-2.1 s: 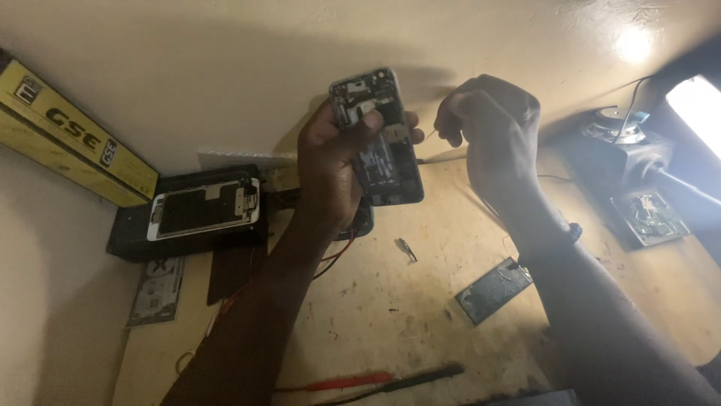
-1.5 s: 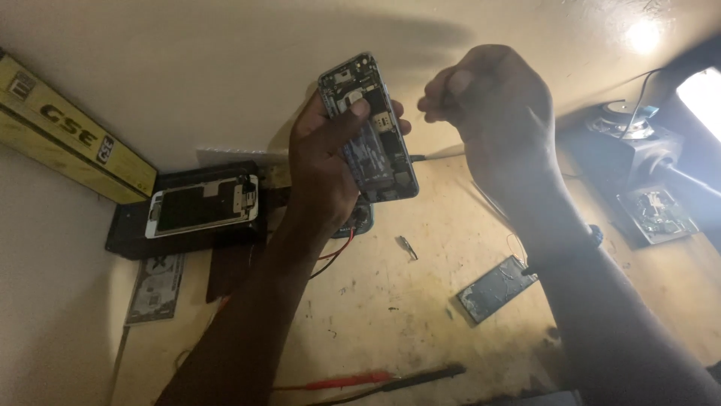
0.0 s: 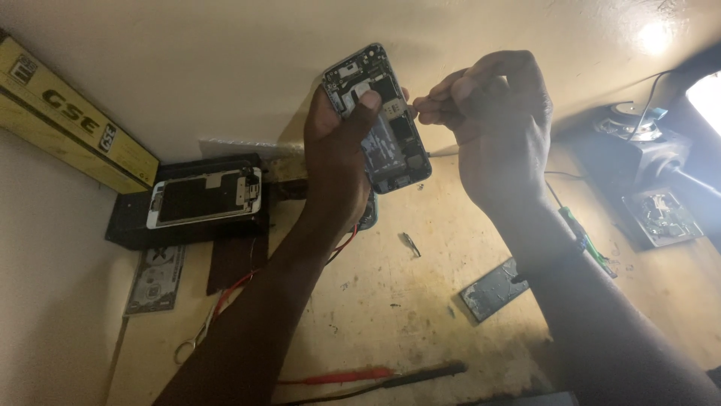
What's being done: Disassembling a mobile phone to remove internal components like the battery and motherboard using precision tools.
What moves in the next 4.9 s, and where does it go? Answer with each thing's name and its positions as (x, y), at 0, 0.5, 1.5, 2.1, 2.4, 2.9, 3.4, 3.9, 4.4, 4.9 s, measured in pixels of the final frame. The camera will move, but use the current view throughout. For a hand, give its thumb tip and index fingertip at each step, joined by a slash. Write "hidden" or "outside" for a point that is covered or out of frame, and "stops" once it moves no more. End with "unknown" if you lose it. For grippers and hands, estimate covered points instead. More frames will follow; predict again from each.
opened phone chassis: (377, 118) (379, 119) (387, 123) (378, 121) (377, 120) (377, 120) (373, 120) (379, 120) (390, 130) (396, 126)
thin metal ejector pin: (410, 105) (412, 107) hidden (439, 103) (420, 110) hidden hidden hidden (478, 98) hidden
small SIM card tray: hidden hidden hidden hidden hidden (413, 110) (409, 112) (430, 100) (439, 113) (431, 106)
left hand: (376, 97)/(368, 72) (379, 100)/(369, 75) (394, 106)/(387, 95) (380, 100)/(374, 83) (374, 101)/(377, 83) (372, 97)/(372, 79) (369, 98)/(366, 79) (378, 101)/(371, 80) (396, 108)/(394, 88) (401, 104)/(393, 83)
right hand: (464, 87)/(465, 87) (468, 98)/(465, 88) (426, 120)/(430, 119) (491, 51)/(461, 64) (470, 62)/(451, 69) (468, 66)/(447, 73) (454, 80)/(448, 81) (450, 88)/(453, 92) (507, 50)/(481, 61) (502, 46)/(473, 59)

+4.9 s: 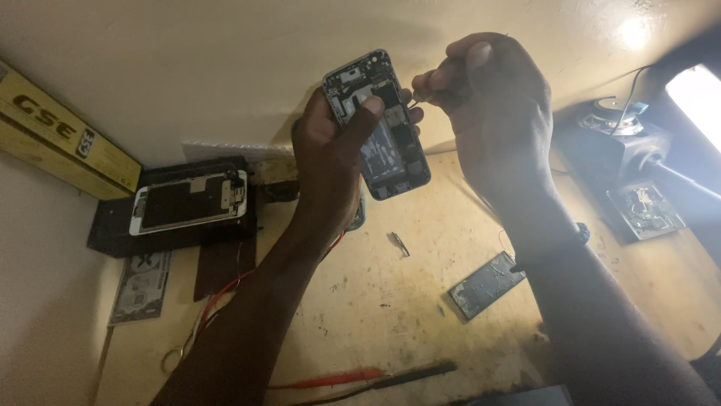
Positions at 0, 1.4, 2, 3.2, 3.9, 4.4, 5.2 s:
opened phone chassis: (377, 125) (376, 129) (372, 127) (388, 152) (421, 138) (418, 138) (413, 133)
small SIM card tray: (412, 104) (429, 107) hidden hidden hidden hidden hidden
left hand: (381, 103)/(374, 81) (381, 108)/(375, 86) (377, 108)/(378, 93) (355, 102)/(412, 105) (375, 129)/(393, 153) (374, 125)/(412, 139) (373, 106)/(421, 92)
right hand: (480, 43)/(452, 56) (463, 111)/(446, 100) (416, 135)/(395, 141) (422, 88)/(418, 109) (453, 72)/(472, 111) (450, 73)/(473, 115) (461, 55)/(452, 102)

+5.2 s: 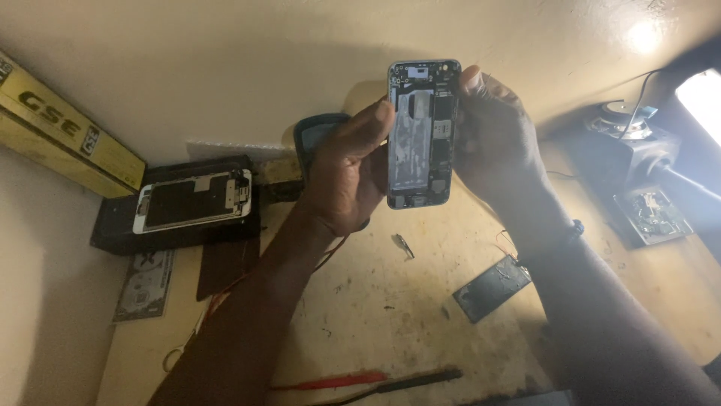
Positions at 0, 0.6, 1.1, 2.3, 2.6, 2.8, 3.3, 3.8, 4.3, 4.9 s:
opened phone chassis: (422, 134) (421, 136) (421, 140) (398, 130) (397, 131) (398, 133) (401, 137) (406, 144) stops
left hand: (384, 107)/(432, 93) (387, 117)/(419, 99) (385, 120)/(423, 102) (359, 100)/(401, 55) (360, 100)/(400, 57) (359, 103)/(405, 58) (380, 106)/(416, 65) (400, 113)/(433, 73) (408, 116)/(434, 75) (409, 119)/(434, 78)
right hand: (472, 56)/(462, 104) (473, 69)/(421, 91) (476, 74)/(439, 106) (546, 80)/(521, 84) (508, 64)/(497, 17) (520, 59)/(502, 14) (488, 97)/(458, 88) (431, 99)/(429, 104) stops

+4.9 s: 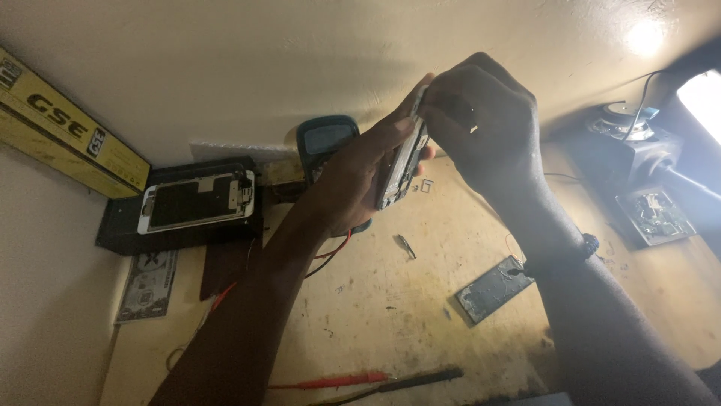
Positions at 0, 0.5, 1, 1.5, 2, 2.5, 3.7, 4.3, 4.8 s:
left hand: (408, 121)/(433, 80) (404, 116)/(428, 74) (396, 111)/(427, 75) (389, 107)/(434, 94) (383, 94)/(438, 108) (396, 107)/(439, 120) (393, 115)/(433, 120) stops
right hand: (428, 101)/(429, 106) (431, 102)/(426, 109) (425, 98)/(422, 93) (442, 92)/(425, 95) (454, 80)/(451, 79) (452, 86)/(447, 84) (467, 93)/(478, 64) (516, 58)/(514, 45) (503, 64)/(508, 48)

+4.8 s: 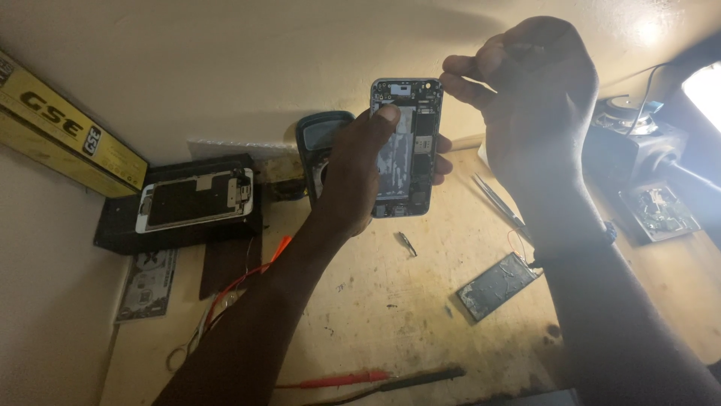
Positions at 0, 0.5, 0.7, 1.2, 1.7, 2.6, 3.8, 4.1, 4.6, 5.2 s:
thin metal ejector pin: hidden hidden hidden hidden (513, 69) hidden hidden hidden (447, 85) hidden
right hand: (505, 56)/(510, 40) (511, 61)/(512, 42) (501, 58)/(511, 42) (490, 64)/(507, 51) (481, 65)/(502, 51) (475, 66)/(495, 54) (478, 84)/(493, 60) (470, 75)/(490, 63) (478, 71)/(491, 53) (473, 90)/(475, 80)

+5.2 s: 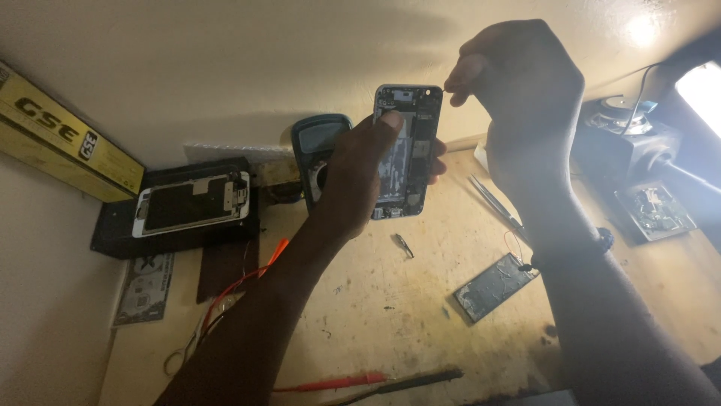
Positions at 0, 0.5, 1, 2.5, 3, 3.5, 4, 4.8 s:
left hand: (398, 119)/(435, 127) (398, 118)/(433, 122) (394, 115)/(433, 127) (389, 113)/(428, 119) (386, 112)/(425, 117) stops
right hand: (466, 91)/(467, 81) (473, 73)/(473, 54) (470, 80)/(468, 67) (458, 78)/(451, 68) (450, 80)/(450, 75) (454, 94)/(454, 86) (457, 77)/(442, 85) (452, 79)/(473, 78)

